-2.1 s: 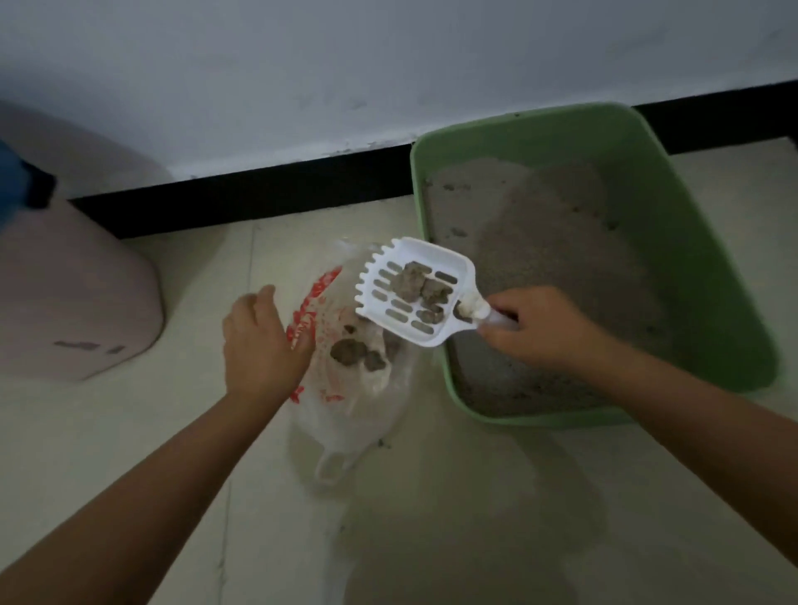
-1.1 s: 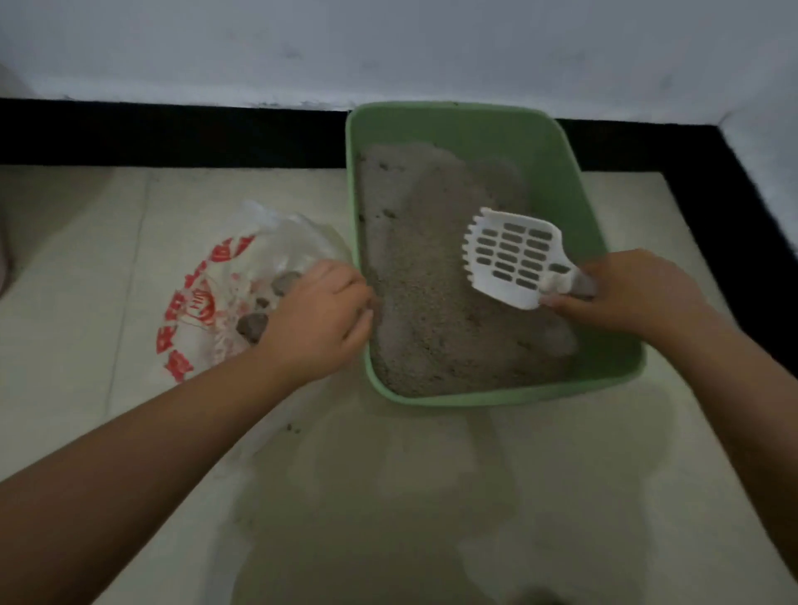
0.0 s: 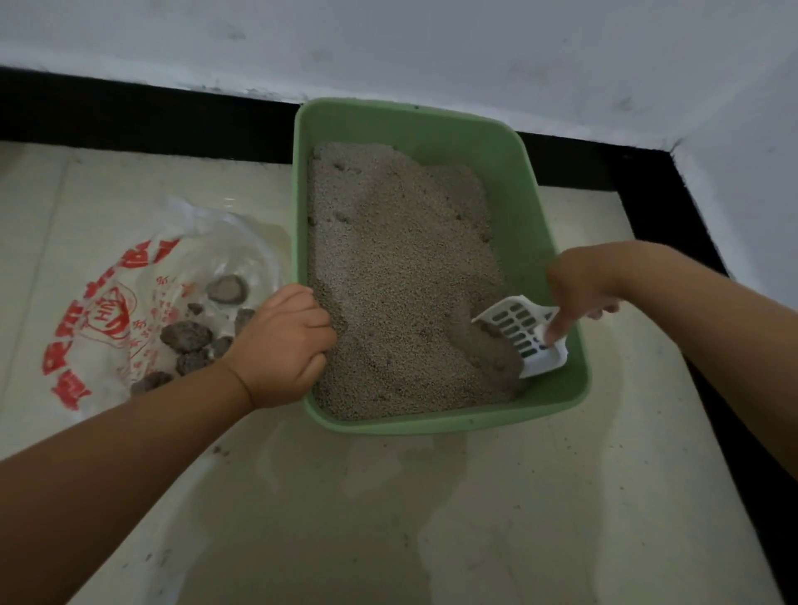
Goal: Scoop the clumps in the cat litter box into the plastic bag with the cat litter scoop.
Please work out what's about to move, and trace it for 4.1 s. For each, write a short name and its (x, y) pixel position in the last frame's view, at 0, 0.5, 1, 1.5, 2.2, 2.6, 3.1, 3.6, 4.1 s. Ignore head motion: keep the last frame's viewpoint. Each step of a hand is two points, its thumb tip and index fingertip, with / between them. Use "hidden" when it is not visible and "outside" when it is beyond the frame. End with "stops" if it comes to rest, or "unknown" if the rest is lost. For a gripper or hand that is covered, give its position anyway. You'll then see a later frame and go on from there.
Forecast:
white slotted litter scoop: (524, 334) (481, 355) (471, 310) (434, 279) (349, 290) (196, 320) (397, 244) (502, 356) (454, 366)
clear plastic bag with red print: (162, 312) (162, 312) (162, 312) (162, 312) (162, 312) (164, 345) (165, 311) stops
left hand: (324, 336)/(313, 346) (324, 335)/(313, 344) (321, 335)/(312, 343) (312, 359)/(307, 364) (131, 289)/(92, 239) (83, 283)/(70, 315) (245, 330)/(251, 312) (337, 348)/(316, 356) (333, 348)/(313, 357)
right hand: (537, 344)/(580, 322) (497, 360)/(531, 368) (490, 347)/(521, 353) (452, 330)/(484, 343) (385, 337)/(411, 354) (253, 354)/(255, 336) (445, 288)/(451, 272) (563, 341)/(573, 344) (477, 380)/(501, 379)

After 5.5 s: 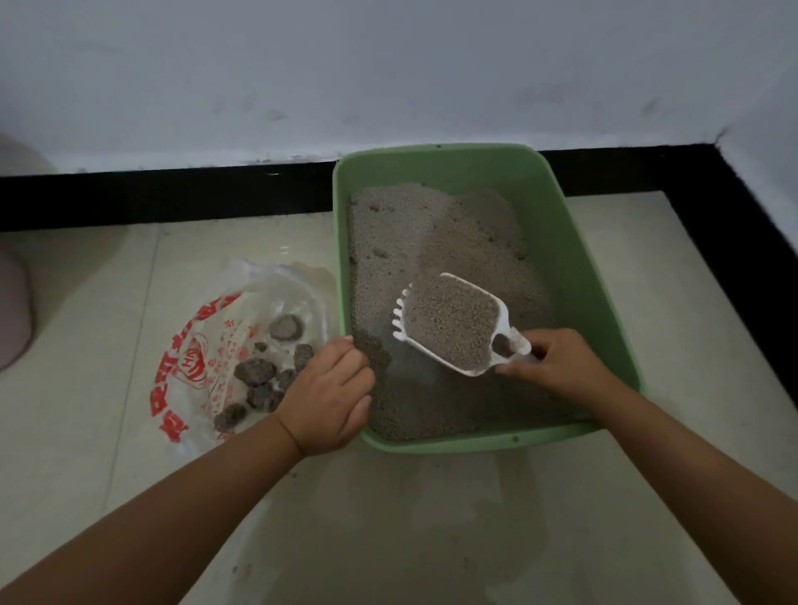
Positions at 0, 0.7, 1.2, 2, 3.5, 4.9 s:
white slotted litter scoop: (459, 326) (534, 319) (521, 332) (456, 292) (520, 272) (507, 294)
left hand: (375, 374)/(366, 379) (380, 369)/(364, 375) (363, 341)/(354, 350) (364, 340)/(357, 349) (364, 318)/(353, 333) (383, 398)/(354, 396)
right hand: (497, 370)/(499, 359) (568, 357)/(589, 362) (548, 363)/(576, 365) (441, 319)/(448, 324) (525, 289)/(538, 285) (528, 334)/(537, 340)

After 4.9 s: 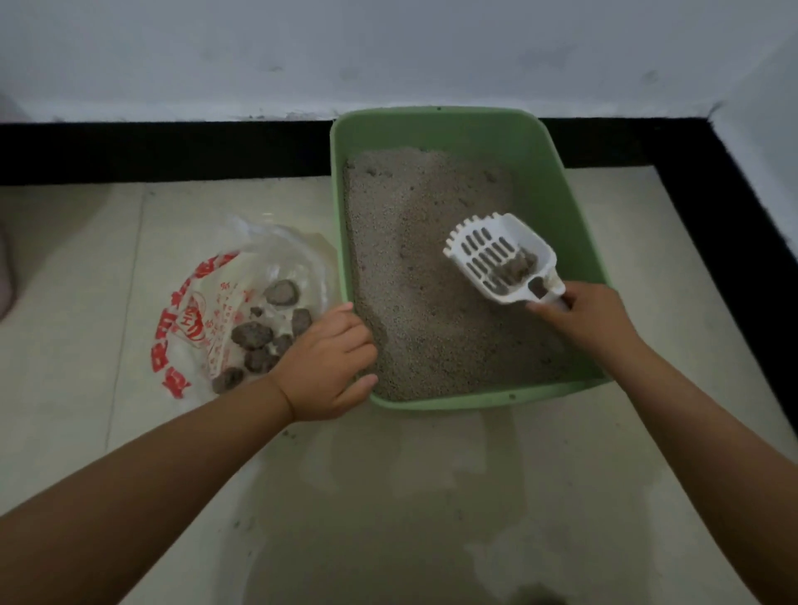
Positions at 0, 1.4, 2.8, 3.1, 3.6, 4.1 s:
white slotted litter scoop: (506, 261) (418, 202) (483, 175) (445, 174) (415, 175) (413, 175)
left hand: (387, 357)/(356, 358) (270, 279)/(271, 264) (369, 273)/(357, 284) stops
right hand: (525, 300)/(534, 306) (468, 242)/(468, 246) (498, 172)/(523, 193) (450, 175)/(475, 193) (419, 186)/(436, 205) (434, 194)/(450, 214)

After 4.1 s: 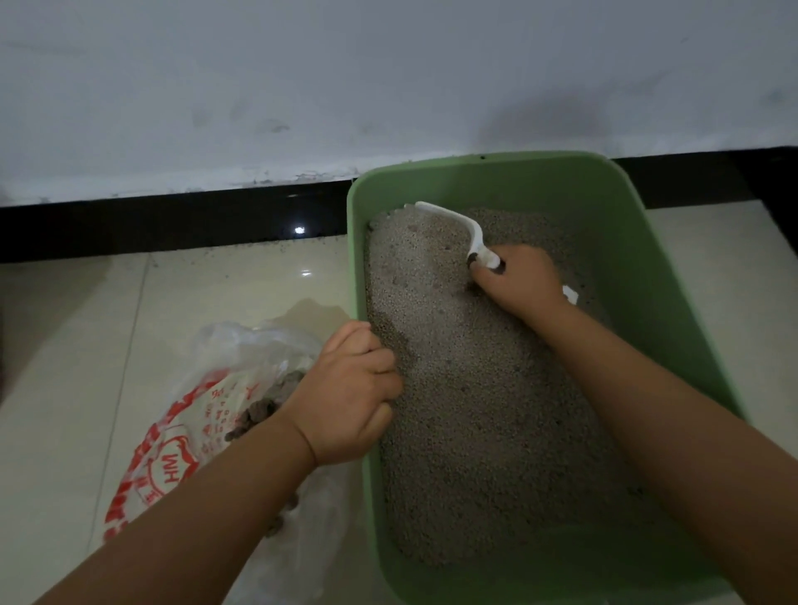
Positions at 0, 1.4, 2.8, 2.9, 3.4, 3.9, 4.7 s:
white slotted litter scoop: (449, 240) (429, 186) (585, 277) (605, 312) (582, 349) (492, 280) (541, 353)
left hand: (389, 389)/(378, 397) (393, 386)/(386, 394) (384, 390)/(373, 392) (383, 393)/(372, 394) (387, 409)/(375, 411) (387, 409)/(375, 411) (355, 434)/(359, 393)
right hand: (477, 261)/(498, 289) (477, 160)/(477, 140) (638, 299)/(637, 321) (665, 328)/(668, 356) (623, 354)/(625, 361) (512, 292)/(514, 298) (589, 385)/(586, 375)

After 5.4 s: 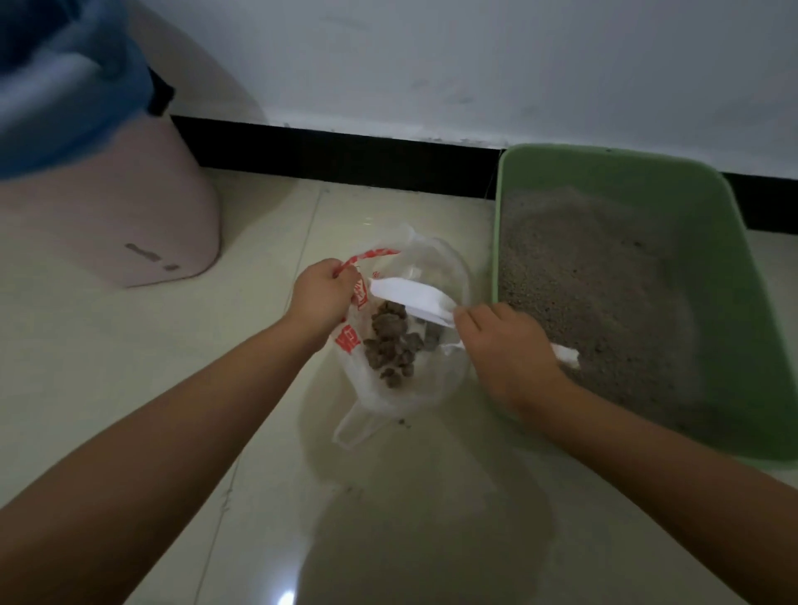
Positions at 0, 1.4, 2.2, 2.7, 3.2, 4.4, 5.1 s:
white slotted litter scoop: (421, 303) (720, 340) (579, 333) (595, 275) (620, 290) (681, 356) (600, 277)
clear plastic bag with red print: (401, 332) (397, 302) stops
left hand: (348, 268)/(358, 288) (520, 352)/(494, 352) (515, 347)/(510, 344) (508, 345)/(497, 343) (511, 347)/(509, 341) (512, 317)/(490, 318) (512, 315)/(493, 323)
right hand: (482, 354)/(470, 322) (746, 340)/outside (579, 328)/(582, 345) (627, 291)/(624, 319) (637, 343)/(654, 357) (710, 368)/(711, 369) (583, 288)/(599, 303)

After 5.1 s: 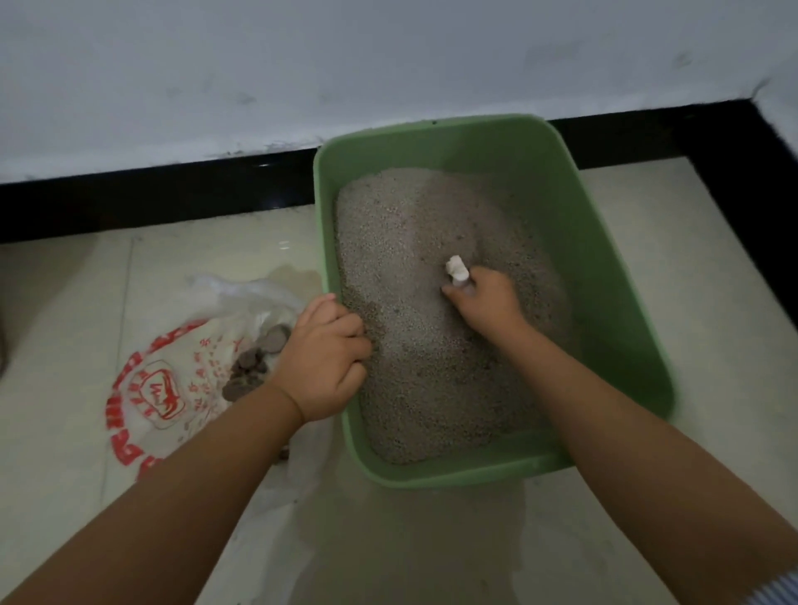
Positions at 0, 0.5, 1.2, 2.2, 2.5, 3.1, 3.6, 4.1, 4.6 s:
white slotted litter scoop: (456, 268) (479, 258) (510, 273) (404, 306) (390, 260) (392, 239) (446, 234) (498, 262) (491, 288)
right hand: (444, 284)/(461, 298) (498, 303)/(497, 299) (589, 324)/(577, 305) (391, 314)/(394, 334) (373, 273)/(378, 288) (400, 268)/(403, 293) (458, 283)/(467, 300) (515, 313)/(526, 319) (519, 338)/(532, 325)

